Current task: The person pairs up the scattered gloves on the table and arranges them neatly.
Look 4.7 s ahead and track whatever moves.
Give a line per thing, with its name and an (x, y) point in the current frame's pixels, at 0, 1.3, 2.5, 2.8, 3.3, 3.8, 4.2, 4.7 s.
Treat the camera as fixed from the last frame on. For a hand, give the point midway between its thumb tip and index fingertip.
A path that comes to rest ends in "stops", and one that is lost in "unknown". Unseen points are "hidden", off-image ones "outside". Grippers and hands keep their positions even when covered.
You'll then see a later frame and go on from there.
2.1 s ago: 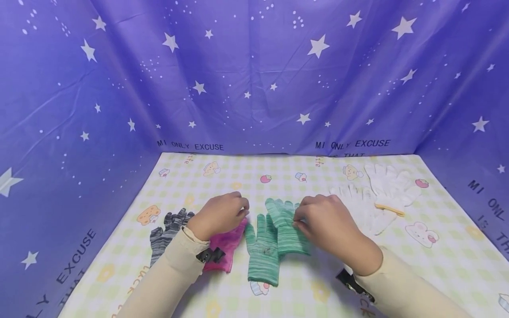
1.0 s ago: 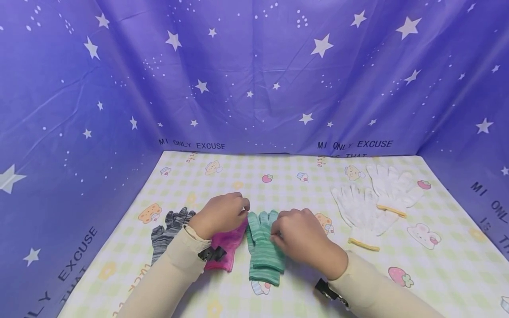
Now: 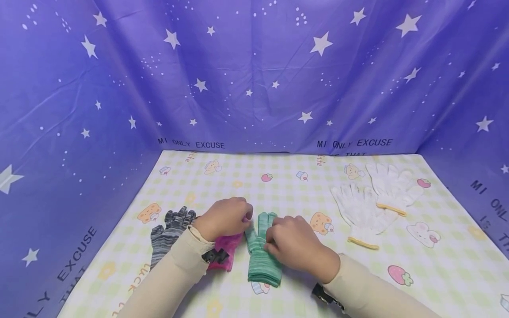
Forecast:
green striped glove: (262, 248) (269, 251) (276, 228) stops
left hand: (255, 224) (271, 256) (309, 220) (323, 216) (344, 216) (373, 219) (385, 222) (382, 222)
right hand: (274, 249) (275, 256) (325, 213) (342, 205) (377, 189) (394, 185) (395, 186) (399, 185)

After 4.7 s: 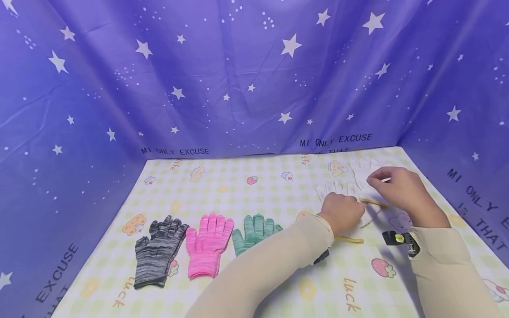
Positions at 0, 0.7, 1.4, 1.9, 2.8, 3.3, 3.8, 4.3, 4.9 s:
white glove with yellow cuff: (348, 216) (353, 220) (348, 219) (339, 217) (326, 262) (325, 261) (324, 261) (321, 254) (325, 245)
left hand: (363, 216) (362, 217) (357, 207) (345, 202) (329, 258) (328, 270) (325, 271) (324, 265) (332, 263)

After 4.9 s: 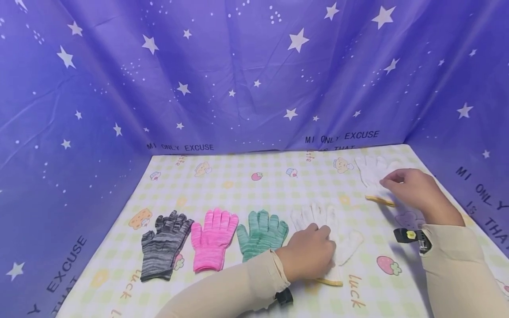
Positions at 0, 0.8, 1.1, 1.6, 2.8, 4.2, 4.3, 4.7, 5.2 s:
white glove with yellow cuff: (376, 177) (376, 177) (376, 177) (376, 178) (401, 174) (395, 236) (393, 238) (386, 243) (383, 244)
left hand: (337, 260) (323, 262) (323, 256) (320, 254) (317, 252) (318, 265) (319, 266) stops
right hand: (389, 181) (388, 173) (388, 176) (386, 184) (420, 167) (410, 228) (409, 231) (402, 243) (396, 250)

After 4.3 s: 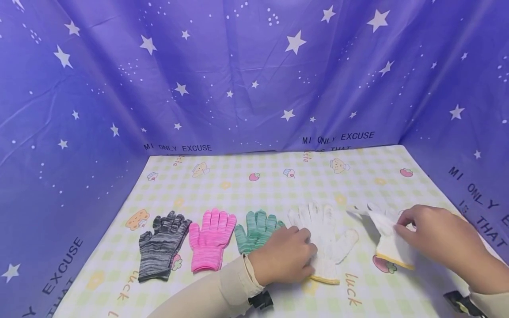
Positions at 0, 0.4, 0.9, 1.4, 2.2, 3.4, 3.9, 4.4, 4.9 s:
white glove with yellow cuff: (389, 235) (382, 240) (379, 242) (378, 242) (379, 242) (378, 236) (360, 223) (332, 219) (325, 217)
left hand: (316, 265) (316, 267) (317, 268) (318, 269) (292, 244) (272, 248) (276, 247) (307, 257) (334, 249)
right hand: (404, 229) (397, 241) (392, 248) (389, 248) (390, 242) (397, 226) (379, 213) (348, 208) (341, 204)

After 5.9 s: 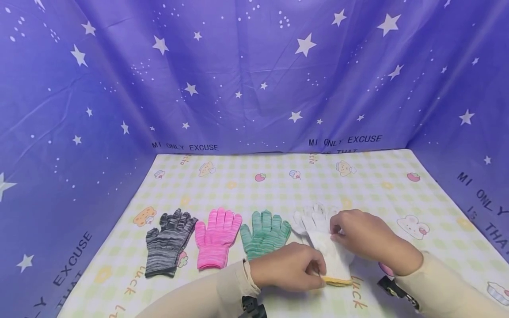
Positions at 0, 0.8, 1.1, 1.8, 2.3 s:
left hand: (331, 280) (317, 239) (318, 238) (323, 256) (324, 264)
right hand: (341, 238) (334, 221) (339, 212) (357, 226) (365, 227)

